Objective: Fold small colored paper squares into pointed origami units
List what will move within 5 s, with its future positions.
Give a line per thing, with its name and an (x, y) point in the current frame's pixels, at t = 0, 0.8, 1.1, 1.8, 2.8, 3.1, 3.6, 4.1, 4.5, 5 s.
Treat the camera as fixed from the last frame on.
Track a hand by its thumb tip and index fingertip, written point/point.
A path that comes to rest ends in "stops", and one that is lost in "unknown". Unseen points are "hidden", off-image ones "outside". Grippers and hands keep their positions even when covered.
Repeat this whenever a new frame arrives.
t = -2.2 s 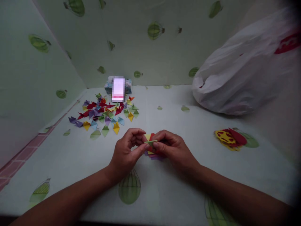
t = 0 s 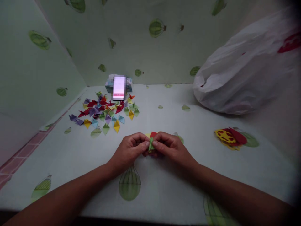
green folded origami paper: (151, 145) (152, 144) (152, 147) (153, 150) (154, 152) (153, 145) (150, 143) (151, 146) (152, 147) (152, 148)
left hand: (152, 142)/(151, 146) (154, 146)/(151, 144) (153, 145)/(150, 146) (156, 152)/(153, 148) (156, 149)/(153, 144) (154, 146)/(150, 151) (150, 139)/(149, 145) (151, 140)/(150, 144) (152, 143)/(151, 145) (154, 146)/(150, 145)
right hand: (151, 143)/(156, 149) (151, 144)/(157, 151) (152, 144)/(156, 150) (151, 143)/(158, 151) (151, 142)/(160, 153) (156, 134)/(158, 147) (152, 144)/(156, 147) stops

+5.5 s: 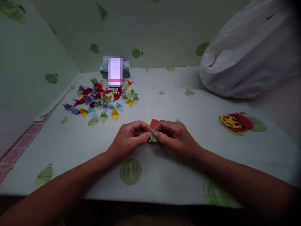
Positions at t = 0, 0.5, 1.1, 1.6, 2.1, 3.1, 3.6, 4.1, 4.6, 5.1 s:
green folded origami paper: (153, 137) (154, 139) (154, 140) (154, 137) (155, 136) (154, 138) (156, 138) (152, 134) (152, 131) (152, 131)
left hand: (154, 134)/(152, 134) (155, 136)/(152, 136) (156, 135)/(152, 129) (155, 135)/(150, 142) (155, 133)/(148, 141) (156, 135)/(156, 146) (155, 135)/(156, 147) (153, 132)/(152, 138) (152, 129)/(151, 134) (152, 130)/(149, 132)
right hand: (154, 133)/(158, 140) (154, 133)/(159, 140) (153, 132)/(159, 141) (153, 130)/(160, 140) (155, 128)/(160, 137) (155, 129)/(160, 140) (155, 126)/(161, 140) (153, 130)/(158, 139) (153, 129)/(156, 133) (154, 127)/(156, 131)

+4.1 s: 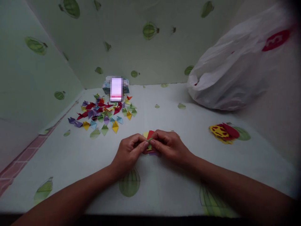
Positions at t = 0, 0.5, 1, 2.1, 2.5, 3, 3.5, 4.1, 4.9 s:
green folded origami paper: (149, 144) (149, 141) (149, 141) (150, 143) (151, 143) (151, 144) (151, 144) (150, 143) (147, 138)
left hand: (150, 143)/(149, 148) (149, 140)/(148, 144) (149, 140)/(146, 142) (150, 141)/(150, 142) (152, 142)/(150, 144) (152, 143)/(151, 145) (152, 142)/(151, 144) (151, 141)/(149, 143) (146, 137)/(145, 138)
right hand: (150, 140)/(155, 149) (149, 139)/(153, 143) (150, 138)/(152, 141) (153, 141)/(153, 142) (151, 141)/(153, 141) (153, 142)/(153, 142) (155, 141)/(154, 144) (153, 140)/(152, 145) (155, 138)/(150, 140)

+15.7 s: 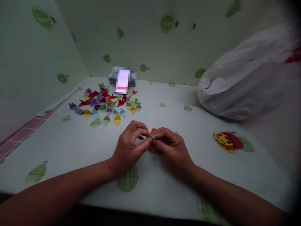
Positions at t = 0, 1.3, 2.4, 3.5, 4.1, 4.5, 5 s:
right hand: (152, 141)/(156, 144) (152, 138)/(155, 139) (153, 139)/(156, 138) (152, 139)/(155, 140) (154, 136)/(157, 137) stops

